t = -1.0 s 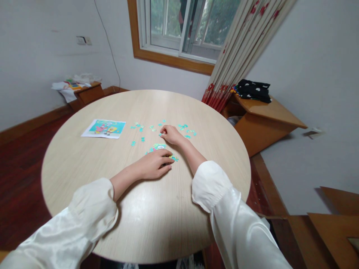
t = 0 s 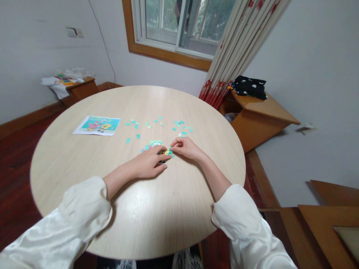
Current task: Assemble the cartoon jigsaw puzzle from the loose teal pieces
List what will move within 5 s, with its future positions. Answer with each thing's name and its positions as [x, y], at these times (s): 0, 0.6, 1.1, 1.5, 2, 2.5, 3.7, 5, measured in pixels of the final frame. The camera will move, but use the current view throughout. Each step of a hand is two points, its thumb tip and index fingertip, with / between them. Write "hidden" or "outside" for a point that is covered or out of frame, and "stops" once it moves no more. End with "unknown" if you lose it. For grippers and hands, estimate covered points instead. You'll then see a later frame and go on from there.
teal puzzle piece: [171, 149] [171, 149] [179, 139] [182, 138] stops
teal puzzle piece: [138, 136] [138, 136] [138, 136] [138, 136] [138, 136] [138, 136] [137, 136] [147, 136]
left hand: [166, 166]/[171, 161] [165, 165]/[170, 161] [165, 165]/[171, 160] [167, 161]/[173, 158] [169, 159]/[174, 156] [126, 122]/[128, 128] [137, 137]/[139, 136] [145, 137]/[144, 132]
right hand: [169, 150]/[171, 149] [170, 150]/[171, 150] [177, 138]/[179, 138] [182, 136]/[182, 136] [185, 136]/[182, 135] [182, 139]/[179, 137] stops

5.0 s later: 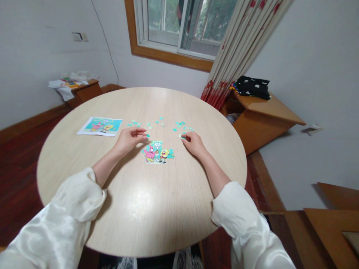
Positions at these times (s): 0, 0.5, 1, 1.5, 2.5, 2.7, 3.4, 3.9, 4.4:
teal puzzle piece: [148, 136] [149, 136] [151, 138] [150, 136] [138, 130] [137, 129] [124, 125] [125, 125] [136, 134]
left hand: [147, 137]/[145, 133] [149, 138]/[150, 136] [150, 140]/[149, 138] [153, 137]/[148, 137] [136, 130]/[136, 132] [135, 130]/[136, 131] [122, 124]/[121, 124] [124, 124]/[123, 124] [135, 132]/[134, 131]
right hand: [183, 140]/[180, 138] [183, 140]/[180, 138] [183, 140]/[180, 138] [183, 140]/[180, 138] [191, 133]/[187, 132] [195, 133]/[190, 132] stops

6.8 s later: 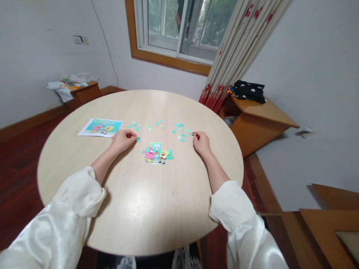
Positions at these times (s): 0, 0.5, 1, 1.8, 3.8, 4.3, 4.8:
whitish puzzle piece: [162, 127] [162, 127] [162, 127] [155, 129] [169, 162] stops
right hand: [196, 137]/[191, 134] [195, 137]/[191, 134] [182, 132]/[177, 130] [155, 127]/[154, 130] [167, 161]/[169, 160] stops

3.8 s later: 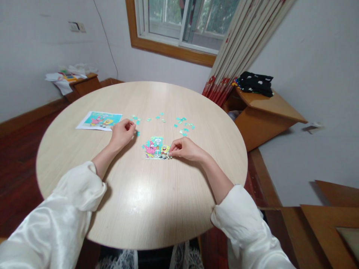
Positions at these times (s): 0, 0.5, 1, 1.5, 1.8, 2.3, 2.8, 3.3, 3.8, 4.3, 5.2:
whitish puzzle piece: [170, 157] [170, 157] [170, 157] [169, 157] [169, 157] [182, 138] [180, 141] stops
left hand: [134, 126]/[133, 128] [134, 125]/[134, 128] [134, 125]/[134, 128] [134, 125]/[134, 128] [134, 125]/[134, 128] [131, 123]/[131, 127] [122, 119]/[124, 122] [120, 120]/[123, 123] [121, 121]/[123, 124] [120, 119]/[122, 123] [118, 118]/[118, 125]
right hand: [168, 156]/[170, 155] [167, 156]/[171, 156] [167, 156]/[170, 156] [167, 155]/[170, 156] [166, 155]/[170, 156] [181, 136]/[183, 137] [181, 140]/[181, 140] [197, 128]/[195, 128] [199, 131]/[193, 129] stops

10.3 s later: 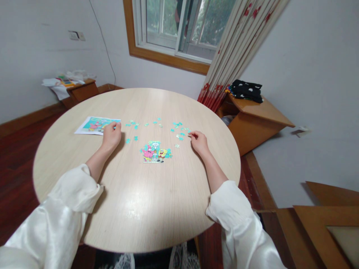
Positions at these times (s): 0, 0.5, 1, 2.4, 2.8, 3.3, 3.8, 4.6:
right hand: [193, 137]/[187, 135] [200, 138]/[196, 132] [190, 136]/[189, 134] [191, 137]/[191, 135] [191, 135]/[191, 136] [193, 137]/[189, 135] [194, 137]/[188, 135] [193, 139]/[183, 137]

